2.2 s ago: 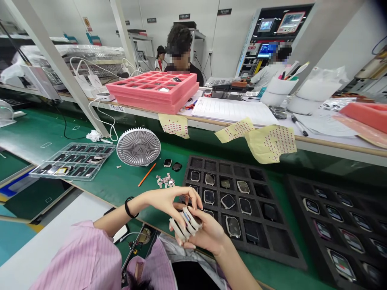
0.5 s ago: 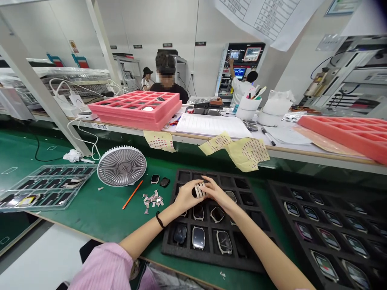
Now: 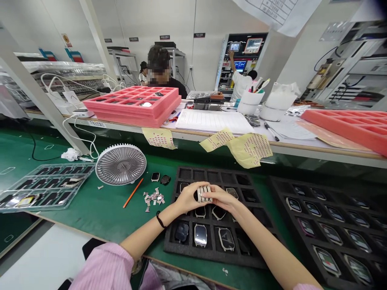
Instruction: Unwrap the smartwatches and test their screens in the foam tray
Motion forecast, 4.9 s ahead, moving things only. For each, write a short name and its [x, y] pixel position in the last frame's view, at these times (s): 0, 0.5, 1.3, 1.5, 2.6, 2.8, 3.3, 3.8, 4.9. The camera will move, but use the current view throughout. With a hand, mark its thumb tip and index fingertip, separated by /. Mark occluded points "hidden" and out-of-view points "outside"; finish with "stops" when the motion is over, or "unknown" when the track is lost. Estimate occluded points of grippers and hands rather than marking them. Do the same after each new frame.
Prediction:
stack of silver smartwatches: [203, 193] [212, 185] [209, 185] [207, 184] [212, 186] [211, 187] [204, 185] [215, 186] [229, 184]
silver smartwatch: hidden [187, 184] [193, 189] [194, 190] [190, 173] [188, 170] hidden hidden hidden
left hand: [209, 203]/[209, 185] [202, 184]/[197, 176] [195, 188]/[201, 181] [197, 190]/[202, 183] [191, 177]/[198, 170] [190, 172]/[196, 167] [189, 173]/[194, 168] [196, 179]/[202, 166] [203, 177]/[206, 172]
right hand: [201, 196]/[198, 191] [207, 181]/[206, 179] [203, 186]/[203, 182] [202, 187]/[202, 182] [203, 182]/[204, 177] [201, 178]/[202, 175] [196, 177]/[198, 173] [202, 175]/[203, 172] [220, 174]/[218, 165]

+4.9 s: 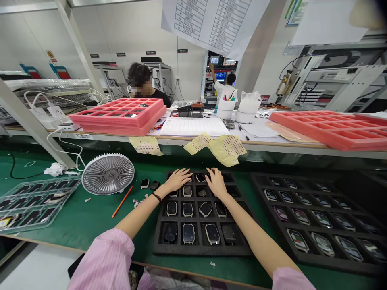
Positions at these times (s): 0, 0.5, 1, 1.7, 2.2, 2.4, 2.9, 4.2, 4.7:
stack of dark smartwatches: hidden hidden hidden [235, 183] [232, 182] [220, 186] [218, 184] [176, 195] [173, 195]
left hand: [190, 180]/[193, 174] [179, 179]/[186, 171] [229, 179]/[226, 174] [237, 195]/[234, 186] [232, 190]/[231, 183] [222, 193]/[221, 186] [221, 191]/[219, 184] [177, 200]/[181, 186] [168, 201]/[167, 186]
right hand: [206, 175]/[204, 167] [195, 185]/[194, 176] [185, 200]/[183, 184] [188, 201]/[183, 187] [178, 215]/[171, 200] [178, 215]/[172, 202] [178, 212]/[173, 204] [178, 191]/[177, 185] [170, 190]/[168, 190]

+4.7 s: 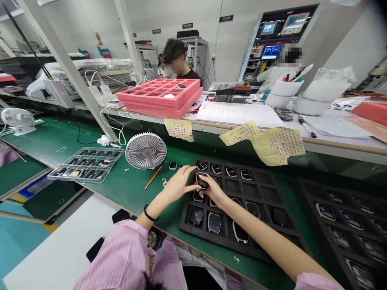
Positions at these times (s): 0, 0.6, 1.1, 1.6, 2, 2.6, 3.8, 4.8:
stack of dark smartwatches: [202, 181] [206, 181] [207, 182] [206, 184] [201, 192] [201, 190] stops
left hand: [196, 186]/[196, 171] [171, 181]/[173, 183] [193, 185]/[197, 184] [196, 189]/[199, 189] [198, 201]/[193, 191] [180, 182]/[180, 181] [194, 191]/[197, 193] [198, 194]/[201, 194]
right hand: [199, 176]/[196, 175] [208, 174]/[200, 174] [207, 174]/[199, 174] [206, 175]/[197, 175] [199, 183]/[196, 194] [201, 180]/[190, 179] [201, 180]/[193, 180] [201, 180]/[198, 188]

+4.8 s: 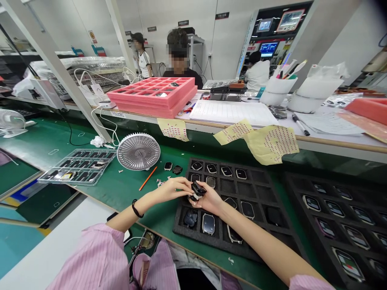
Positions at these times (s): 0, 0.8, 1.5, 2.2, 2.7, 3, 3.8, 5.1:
stack of dark smartwatches: [197, 191] [195, 191] [196, 185] [197, 186] [198, 187] [201, 184] [199, 184] [195, 194]
left hand: [192, 196]/[195, 196] [176, 186]/[175, 186] [183, 181]/[182, 183] [193, 189]/[189, 182] [196, 187]/[193, 180] [199, 186]/[199, 178] [176, 177]/[177, 174] [196, 191]/[194, 192]
right hand: [196, 181]/[192, 189] [194, 181]/[185, 182] [199, 179]/[193, 172] [196, 182]/[192, 172] [197, 181]/[195, 171] [203, 177]/[200, 170] [200, 178]/[197, 172] [195, 183]/[189, 191]

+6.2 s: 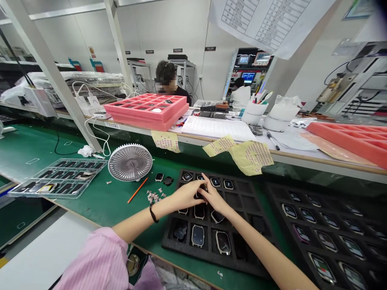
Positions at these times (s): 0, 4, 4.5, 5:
stack of dark smartwatches: [201, 190] hidden hidden [219, 178]

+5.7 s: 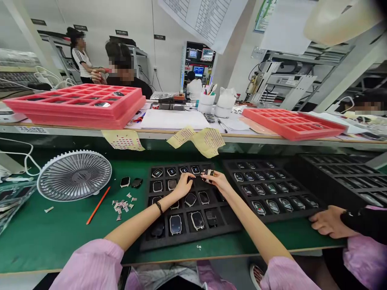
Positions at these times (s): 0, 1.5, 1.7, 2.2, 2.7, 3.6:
black-screen smartwatch: [172, 184] [172, 184] [172, 184] [172, 184] [172, 183] [156, 185]
left hand: [190, 181]/[195, 178] [208, 174]/[209, 167] [202, 182]/[205, 174] [187, 182]/[190, 177] [171, 188]/[176, 183] [156, 191]/[163, 177]
right hand: [203, 176]/[204, 173] [212, 173]/[208, 169] [208, 174]/[208, 166] [207, 172]/[206, 165] [198, 176]/[196, 168] [183, 185]/[181, 176]

